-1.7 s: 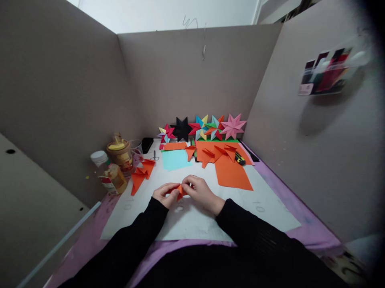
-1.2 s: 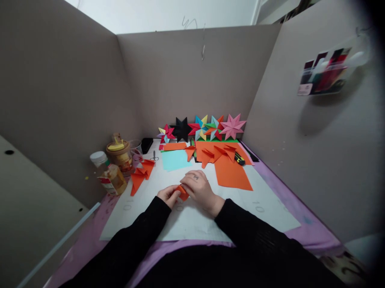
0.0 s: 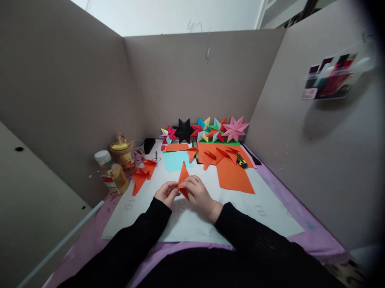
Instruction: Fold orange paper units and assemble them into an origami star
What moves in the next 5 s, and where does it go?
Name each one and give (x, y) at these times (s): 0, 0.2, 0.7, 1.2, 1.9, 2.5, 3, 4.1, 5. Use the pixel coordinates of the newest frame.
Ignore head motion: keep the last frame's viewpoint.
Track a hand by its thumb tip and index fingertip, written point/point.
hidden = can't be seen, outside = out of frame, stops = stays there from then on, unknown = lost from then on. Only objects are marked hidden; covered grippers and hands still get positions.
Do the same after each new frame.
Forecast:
left hand: (178, 188)/(178, 184) (179, 190)/(180, 186) (182, 192)/(183, 190) (180, 192)/(183, 190) (179, 191)/(181, 188) (178, 191)/(181, 187) (179, 192)/(182, 186) (180, 192)/(183, 189) (179, 189)/(182, 191)
right hand: (186, 188)/(179, 187) (186, 186)/(182, 186) (184, 186)/(190, 170) (182, 192)/(181, 187) (183, 191)/(182, 188) (185, 191)/(184, 190) (183, 192)/(181, 194) (185, 189)/(181, 189) (186, 186)/(184, 184)

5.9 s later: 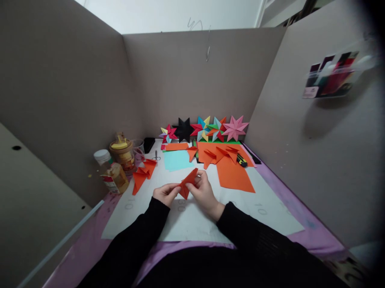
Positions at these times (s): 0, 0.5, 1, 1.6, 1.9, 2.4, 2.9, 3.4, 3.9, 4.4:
folded orange origami unit: (188, 183) (190, 185) (190, 184) (186, 186) (182, 176) (180, 179) (180, 180) (179, 193) (183, 184) (188, 200)
left hand: (179, 187)/(180, 186) (180, 190)/(182, 190) (180, 189)/(181, 192) (177, 186)/(177, 189) (177, 184)/(175, 185) (180, 187)/(173, 195) (177, 183)/(175, 194) (169, 179)/(167, 189) (180, 186)/(175, 196) (184, 197)/(176, 202)
right hand: (188, 184)/(194, 177) (187, 184)/(194, 171) (185, 185)/(193, 171) (202, 167)/(207, 162) (181, 187)/(182, 183) (185, 182)/(187, 185) (183, 186)/(181, 185) (183, 202)/(184, 202) (183, 191)/(182, 191) (181, 193)/(183, 192)

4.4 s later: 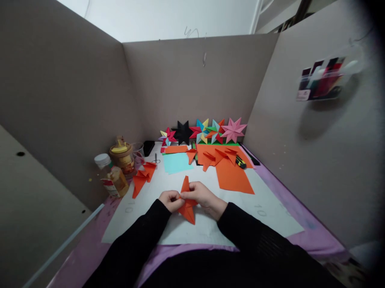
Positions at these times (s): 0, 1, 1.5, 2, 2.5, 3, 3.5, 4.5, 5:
folded orange origami unit: (188, 203) (176, 179) (169, 178) (179, 189) (176, 180) (180, 184) (159, 166) stops
left hand: (184, 200)/(176, 205) (180, 189)/(175, 196) (176, 186)/(173, 193) (179, 189)/(176, 191) (170, 181)/(170, 184) (177, 187)/(173, 181) (166, 185)/(167, 180) (177, 192)/(180, 194) (179, 196)/(182, 197)
right hand: (181, 195)/(182, 195) (181, 187)/(186, 191) (193, 173)/(196, 181) (181, 194)/(182, 195) (182, 186)/(184, 188) (190, 178)/(193, 181) (168, 159)/(170, 158) (226, 186)/(217, 178) (228, 193)/(214, 181)

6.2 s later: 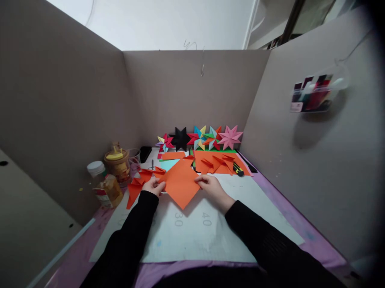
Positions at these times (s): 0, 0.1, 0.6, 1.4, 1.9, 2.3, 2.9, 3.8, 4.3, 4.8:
orange square paper sheet: (182, 183) (181, 184) (181, 186) (182, 182) (185, 184) (184, 185) (185, 186) (185, 186) (185, 186) (185, 198)
left hand: (167, 182)/(163, 183) (165, 181)/(162, 183) (167, 184)/(165, 185) (171, 184)/(168, 189) (171, 184)/(167, 186) (171, 185)/(166, 188) (171, 185)/(165, 188) (172, 186)/(164, 189) (172, 185)/(169, 186) (171, 195)/(167, 199)
right hand: (200, 183)/(195, 182) (203, 184)/(196, 182) (197, 190)/(193, 191) (198, 181)/(199, 185) (199, 180)/(206, 184) (199, 180)/(206, 185) (200, 179)/(205, 183) (200, 180)/(204, 177) (200, 180)/(203, 177) (195, 190)/(197, 185)

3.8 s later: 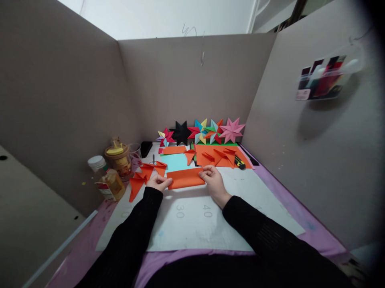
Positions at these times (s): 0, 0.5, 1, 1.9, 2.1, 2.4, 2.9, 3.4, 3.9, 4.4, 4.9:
orange square paper sheet: (185, 178) (185, 179) (185, 190) (186, 191) (186, 191) (186, 189) (180, 173) (185, 175) (186, 176) (187, 179) (187, 179)
left hand: (172, 179)/(164, 182) (173, 178)/(169, 179) (172, 188)/(168, 191) (170, 191)/(171, 187) (170, 192)/(171, 187) (170, 188)/(169, 184) unknown
right hand: (201, 172)/(204, 170) (200, 172)/(204, 170) (196, 183)/(198, 177) (196, 183)/(197, 173) (196, 180)/(200, 172) (196, 183)/(199, 172) (198, 175)/(198, 174) (200, 173)/(204, 176) (201, 172)/(204, 175) (201, 173)/(207, 177) (201, 173)/(208, 177)

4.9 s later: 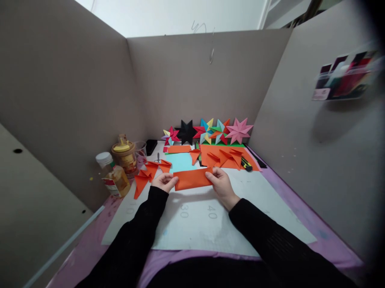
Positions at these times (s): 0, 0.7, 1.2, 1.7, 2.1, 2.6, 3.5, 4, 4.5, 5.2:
right hand: (207, 173)/(214, 177) (207, 173)/(214, 177) (208, 173)/(214, 177) (208, 173)/(214, 177) (208, 173)/(214, 177) (208, 173)/(214, 177) (209, 171)/(214, 175) (209, 170)/(215, 169) (208, 171)/(212, 171) (208, 171)/(212, 171)

